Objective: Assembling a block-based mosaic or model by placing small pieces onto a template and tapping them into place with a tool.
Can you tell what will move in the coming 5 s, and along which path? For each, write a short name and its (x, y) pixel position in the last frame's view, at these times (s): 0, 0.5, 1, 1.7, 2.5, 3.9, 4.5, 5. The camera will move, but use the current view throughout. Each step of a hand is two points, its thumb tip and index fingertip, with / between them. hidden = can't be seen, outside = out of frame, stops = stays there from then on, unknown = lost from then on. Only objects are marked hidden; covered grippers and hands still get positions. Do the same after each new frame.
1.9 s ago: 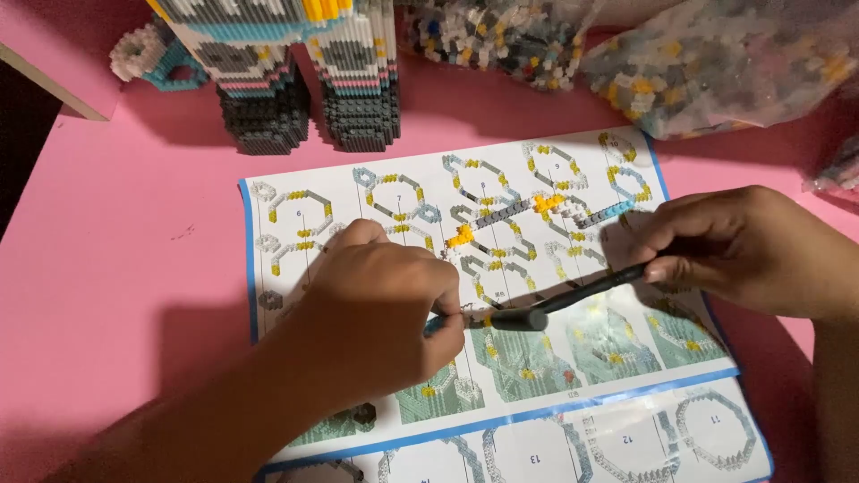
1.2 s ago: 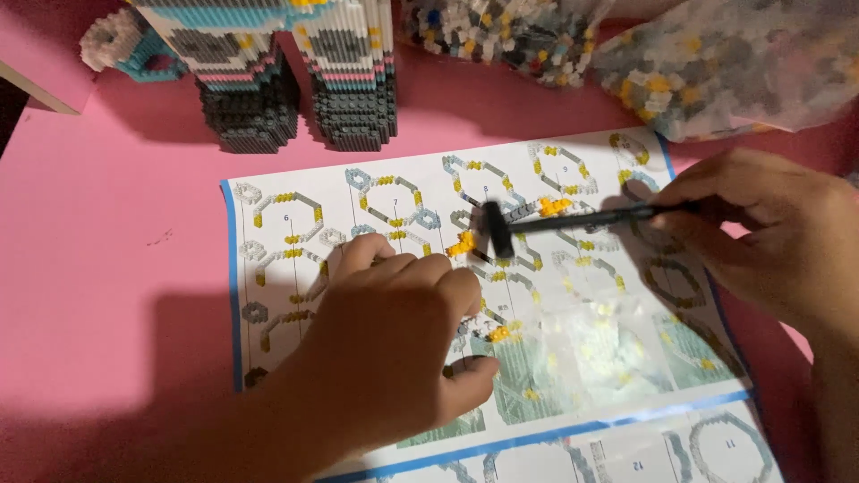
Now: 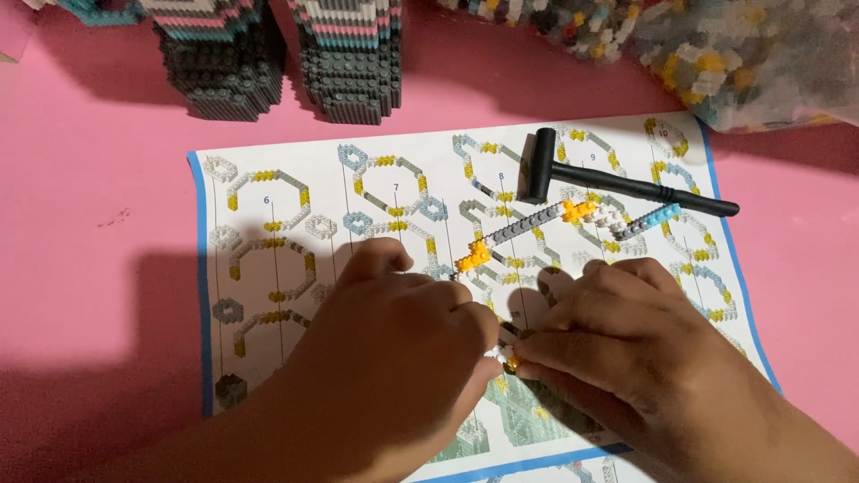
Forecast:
small black toy hammer: (620, 185) (620, 185) (636, 180) (609, 320) (633, 330) (622, 339) (674, 131) (620, 142)
left hand: (486, 372)/(456, 361) (498, 379)/(447, 357) (500, 370)/(452, 357) (456, 346)/(459, 375) (474, 370)/(465, 368) (473, 382)/(465, 364) (462, 368)/(436, 371) (484, 372)/(455, 357)
right hand: (523, 375)/(511, 344) (587, 284)/(637, 281) (759, 199)/(771, 227) (717, 281)/(701, 280) (759, 281)/(729, 286) (733, 284)/(717, 301) (792, 165)/(781, 180) (719, 164)/(722, 156)

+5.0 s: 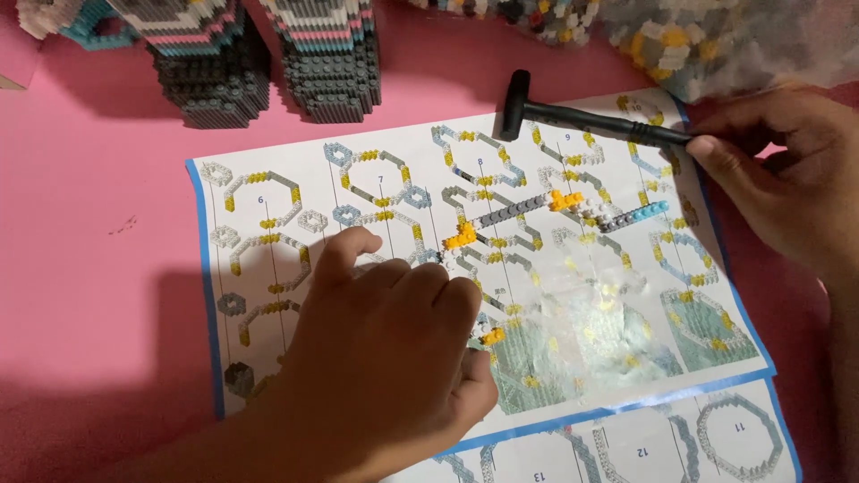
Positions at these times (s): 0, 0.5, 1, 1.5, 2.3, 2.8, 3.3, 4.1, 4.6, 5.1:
thin multicolored block assembly: (462, 236) (461, 235) (466, 233) (447, 241) (446, 243) (438, 241) (437, 240) (439, 242) (434, 232) (439, 234)
small yellow block: hidden hidden hidden hidden hidden hidden hidden (546, 286) (530, 307) (514, 329)
left hand: (468, 349)/(438, 335) (463, 359)/(458, 367) (450, 335)/(453, 330) (461, 324)/(452, 336) (453, 334)/(441, 345) (454, 347)/(456, 324) (454, 347)/(452, 331) (456, 353)/(461, 326) (455, 338)/(438, 329) (456, 352)/(448, 328)
right hand: (692, 137)/(695, 129) (686, 148)/(686, 137) (676, 158)/(681, 130) (680, 157)/(684, 135) outside outside outside (554, 306)/(536, 269) (537, 340)/(506, 328) (521, 337)/(504, 317)

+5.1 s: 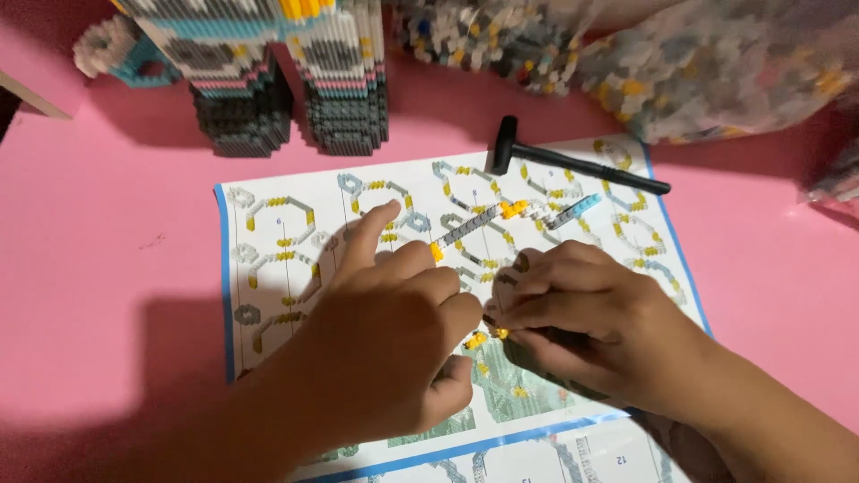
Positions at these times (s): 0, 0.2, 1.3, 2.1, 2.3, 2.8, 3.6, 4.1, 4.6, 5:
small yellow block: (502, 333) (497, 348) (484, 348) hidden hidden hidden (479, 345) (478, 342) (482, 345) (485, 346)
right hand: (508, 341)/(494, 322) (510, 363)/(512, 354) (496, 369)/(492, 353) (497, 369)/(478, 347) (498, 372)/(476, 347) (494, 370)/(472, 335) (499, 365)/(487, 347) (488, 364)/(482, 338) (497, 365)/(491, 345) (500, 365)/(493, 348)

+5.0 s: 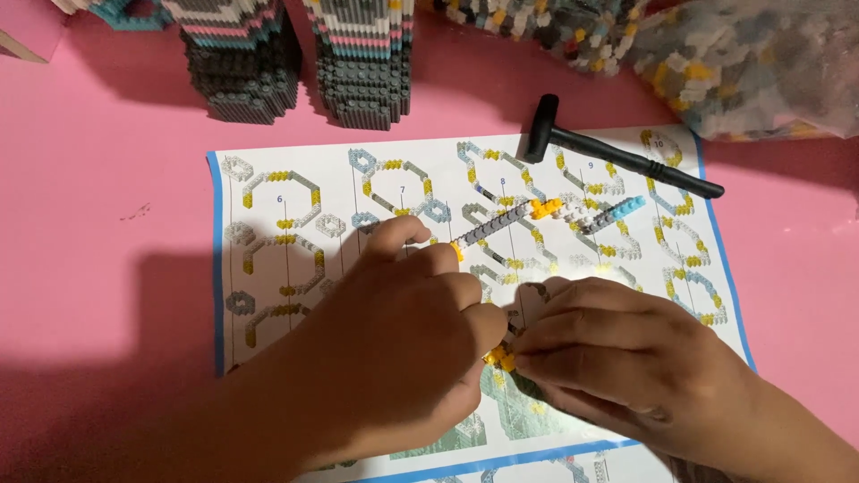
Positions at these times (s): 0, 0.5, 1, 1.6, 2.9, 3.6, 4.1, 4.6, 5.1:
small black toy hammer: (617, 156) (617, 156) (617, 156) (617, 156) (617, 156) (630, 153) (613, 309) (568, 318) (565, 322)
thin multicolored block assembly: (458, 250) (456, 248) (457, 248) (457, 249) (448, 236) (434, 230) (440, 231) (433, 233) (430, 232)
small yellow block: (506, 361) (504, 361) (503, 358) (498, 356) (500, 349) (477, 336) (463, 345) (461, 344) (456, 339)
left hand: (450, 355)/(454, 350) (457, 357)/(463, 345) (456, 356)/(460, 345) (452, 356)/(465, 345) (495, 360)/(450, 324) (458, 324)/(425, 342) (450, 356)/(414, 336) (432, 357)/(405, 330) (440, 353)/(407, 330)
right hand: (522, 384)/(516, 365) (523, 393)/(512, 369) (520, 388)/(512, 367) (514, 388)/(505, 365) (698, 192)/(723, 133) (685, 178)/(689, 155) (712, 296)/(679, 292) (658, 310)/(628, 310) (662, 309)/(634, 319)

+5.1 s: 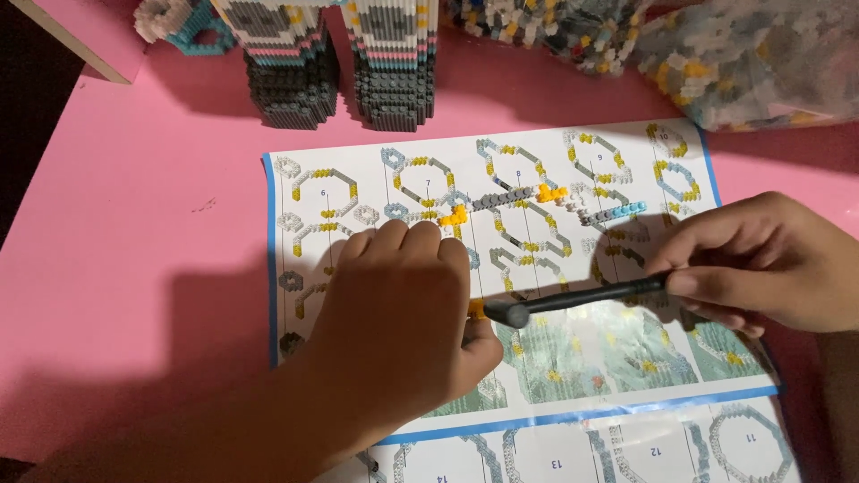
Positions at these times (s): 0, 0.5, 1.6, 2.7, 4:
small black toy hammer: (580, 297) (592, 299) (567, 299) (608, 276) (664, 123)
thin multicolored block assembly: (455, 216) (455, 217) (455, 217) (459, 218) (488, 220)
small yellow block: (479, 311) (482, 312) hidden (494, 312) (518, 329)
left hand: (465, 324)/(436, 303) (466, 325)/(434, 303) (472, 329)/(436, 306) (466, 327)/(434, 301) (497, 338)/(491, 318)
right hand: (671, 284)/(645, 296) (676, 287)/(648, 298) (657, 288)/(632, 294) (704, 260)/(682, 274) outside

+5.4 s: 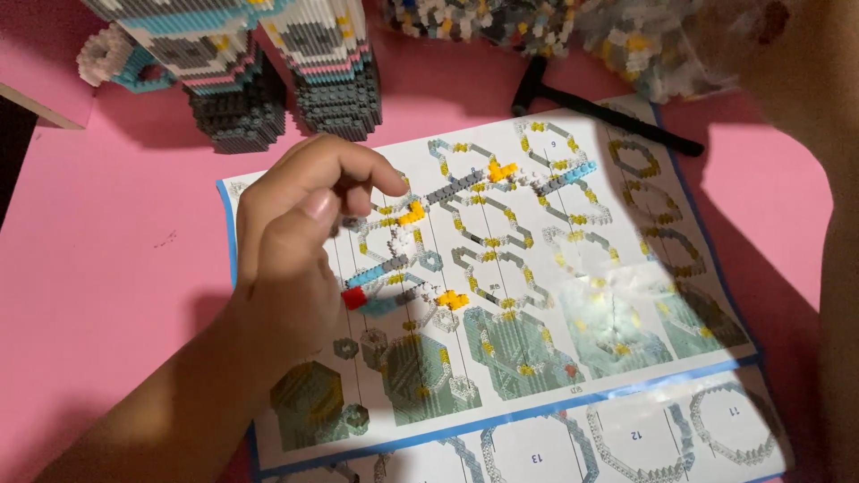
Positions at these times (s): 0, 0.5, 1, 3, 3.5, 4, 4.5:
thin multicolored block assembly: (411, 213) (416, 242) (418, 236) (415, 214) (423, 213) stops
small yellow block: (460, 302) (481, 329) (540, 251) (458, 321) stops
small gray block: hidden hidden hidden hidden hidden (561, 259) (548, 276)
left hand: (333, 194)/(399, 194) (412, 252)/(448, 204) (427, 250)/(443, 191) (434, 333)/(427, 327) (429, 326)/(439, 314) (426, 324)/(416, 320) (424, 329)/(427, 327)

